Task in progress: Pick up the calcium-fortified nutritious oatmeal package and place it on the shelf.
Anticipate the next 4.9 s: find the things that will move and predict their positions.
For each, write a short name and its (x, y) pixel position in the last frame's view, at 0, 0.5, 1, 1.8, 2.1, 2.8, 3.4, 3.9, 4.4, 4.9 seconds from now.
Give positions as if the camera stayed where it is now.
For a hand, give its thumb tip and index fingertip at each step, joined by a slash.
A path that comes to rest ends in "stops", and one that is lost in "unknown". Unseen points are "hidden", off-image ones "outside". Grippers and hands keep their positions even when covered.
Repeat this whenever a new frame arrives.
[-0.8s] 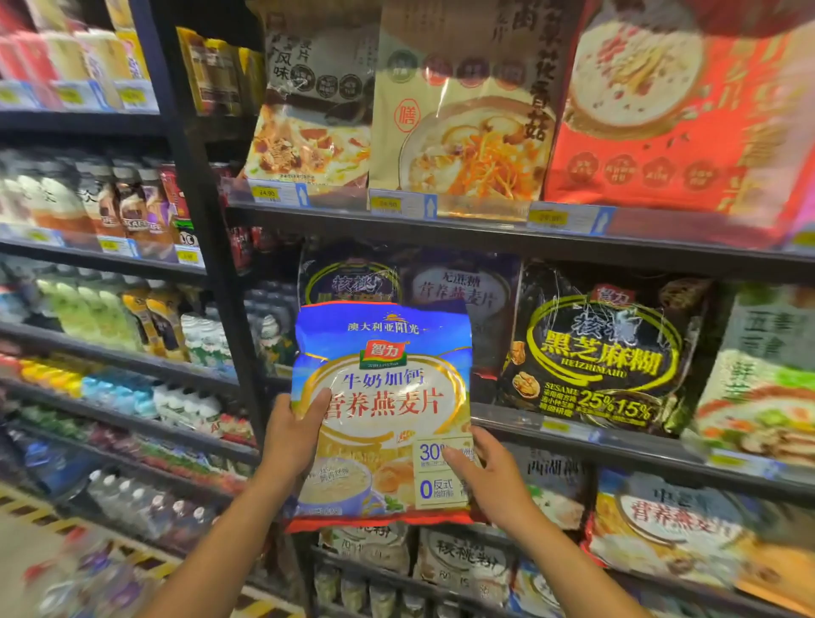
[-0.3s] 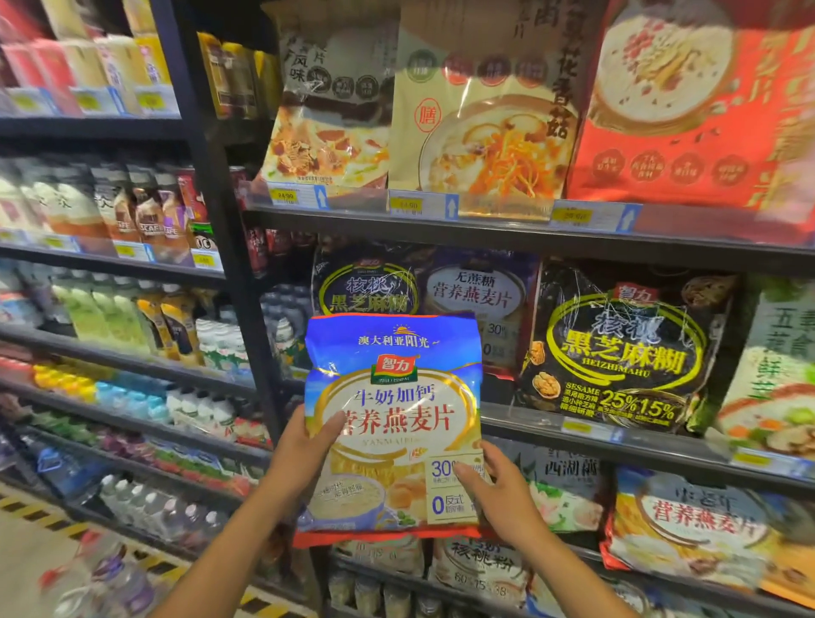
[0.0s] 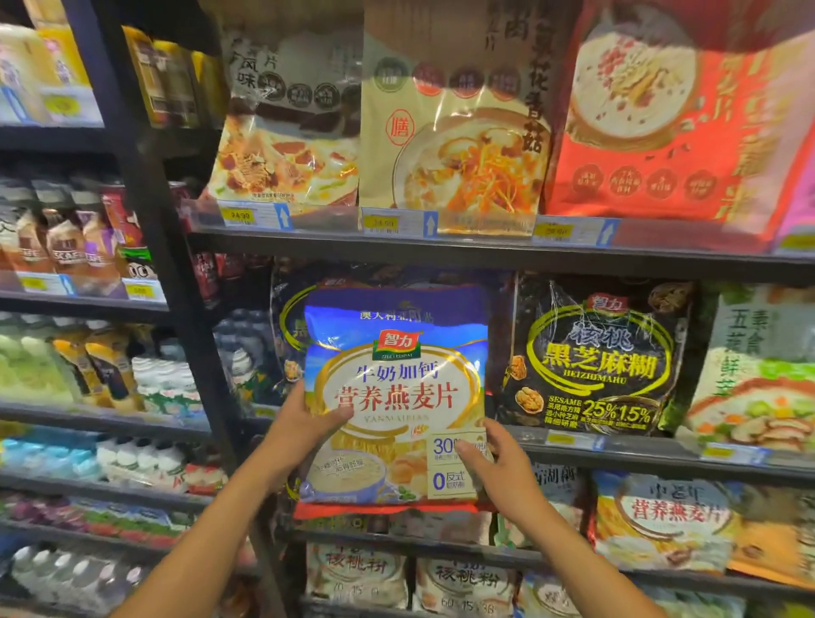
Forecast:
blue milk-calcium oatmeal bag: (393, 408) (394, 359) (374, 354) (402, 359) (417, 338) (428, 334) stops
left hand: (352, 410)/(341, 381) (354, 355)/(347, 335) (335, 347)/(330, 329) (362, 351)/(355, 331) (381, 327)/(364, 328) (404, 333)/(388, 326) (398, 338)/(371, 352) (397, 347)/(361, 339) (545, 370)/(510, 355) (552, 386)/(531, 371)
right hand: (456, 438)/(464, 420) (449, 392)/(459, 374) (423, 384)/(442, 369) (452, 392)/(474, 375) (464, 397)/(500, 358) (452, 404)/(480, 368) (467, 400)/(476, 376) (583, 403)/(587, 381) (624, 399)/(677, 375) (638, 404)/(681, 375)

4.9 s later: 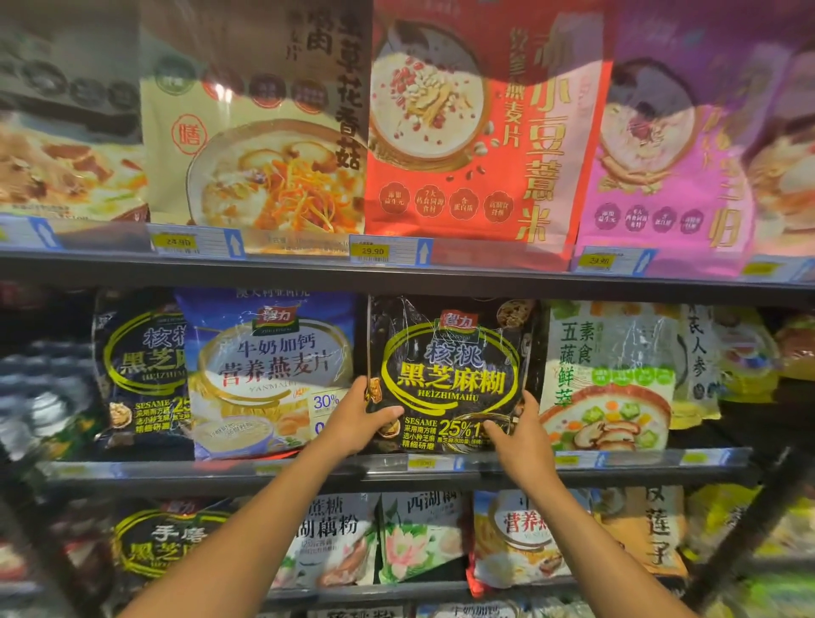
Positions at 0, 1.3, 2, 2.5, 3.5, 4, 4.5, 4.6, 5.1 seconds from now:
blue milk-calcium oatmeal bag: (267, 372) (267, 372) (267, 372) (267, 372) (267, 372) (276, 372) (278, 371) (277, 374) (356, 370)
black walnut sesame paste bag: (447, 375) (283, 408) (148, 369) (147, 369) (139, 378) (123, 377) stops
left hand: (403, 411)/(387, 395) (200, 435)/(179, 415) (50, 391)/(55, 372) (51, 379)/(42, 366) (55, 406)/(10, 379) (115, 394)/(95, 353) (215, 401)/(219, 363) (224, 397)/(218, 363) (294, 374)/(290, 378)
right hand: (487, 421)/(527, 389) (344, 444)/(366, 399) (189, 411)/(232, 355) (168, 409)/(195, 386) (161, 434)/(179, 392) (320, 391)/(354, 383) (325, 388)/(340, 385) (330, 391)/(342, 381) (418, 383)/(421, 371)

